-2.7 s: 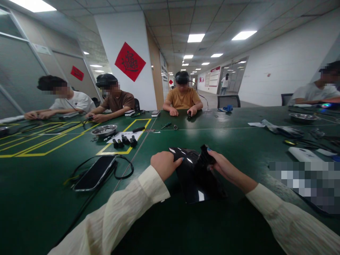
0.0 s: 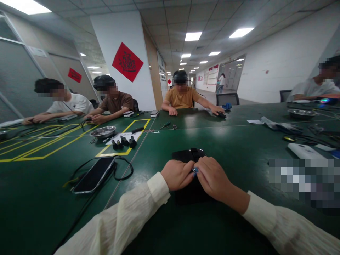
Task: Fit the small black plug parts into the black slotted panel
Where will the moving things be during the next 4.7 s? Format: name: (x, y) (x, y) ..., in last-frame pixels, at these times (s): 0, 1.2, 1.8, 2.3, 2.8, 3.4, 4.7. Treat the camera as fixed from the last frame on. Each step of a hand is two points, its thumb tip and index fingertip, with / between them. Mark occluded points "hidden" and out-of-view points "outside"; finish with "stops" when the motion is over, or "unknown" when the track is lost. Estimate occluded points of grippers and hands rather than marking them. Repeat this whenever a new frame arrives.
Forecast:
glossy black slotted panel with mount: (191, 178) (197, 179) (199, 166) (197, 166) (197, 166) (195, 167) (194, 167)
left hand: (195, 173)/(190, 169) (172, 152)/(174, 161) (181, 158)/(177, 167) (185, 164)/(179, 169) stops
right hand: (197, 170)/(195, 173) (199, 159)/(194, 144) (211, 159)/(207, 148) (208, 159)/(203, 155) stops

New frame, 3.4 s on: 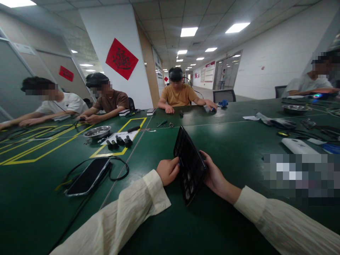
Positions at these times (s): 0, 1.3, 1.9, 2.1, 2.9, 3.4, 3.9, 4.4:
right hand: (202, 160)/(200, 151) (202, 158)/(200, 152) (201, 157)/(198, 156) (201, 157)/(198, 156) (201, 158)/(198, 156) (201, 156)/(198, 157) (202, 155)/(198, 164) (201, 156)/(197, 163)

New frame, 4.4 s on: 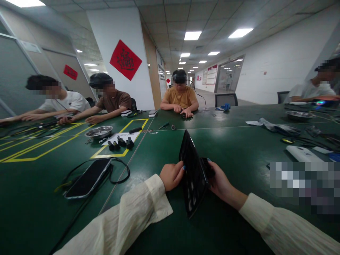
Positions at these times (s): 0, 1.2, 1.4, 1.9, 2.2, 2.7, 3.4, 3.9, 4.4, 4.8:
left hand: (185, 168)/(182, 172) (184, 168)/(182, 172) (184, 168)/(182, 172) (185, 168)/(182, 176) (185, 166)/(179, 179) (185, 167)/(180, 178) (185, 170)/(182, 173) (185, 166)/(180, 177) (185, 168)/(180, 175) (185, 170)/(181, 174)
right hand: (205, 162)/(201, 168) (204, 165)/(201, 162) stops

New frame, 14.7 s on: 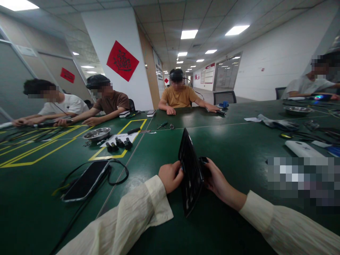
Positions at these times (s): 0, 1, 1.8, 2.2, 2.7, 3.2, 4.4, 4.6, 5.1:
left hand: (183, 169)/(180, 174) (183, 167)/(179, 175) (183, 166)/(179, 175) (183, 167)/(179, 175) (182, 167)/(180, 173) (183, 166)/(180, 175) (182, 165)/(177, 180) (182, 168)/(177, 180) (183, 166)/(180, 173)

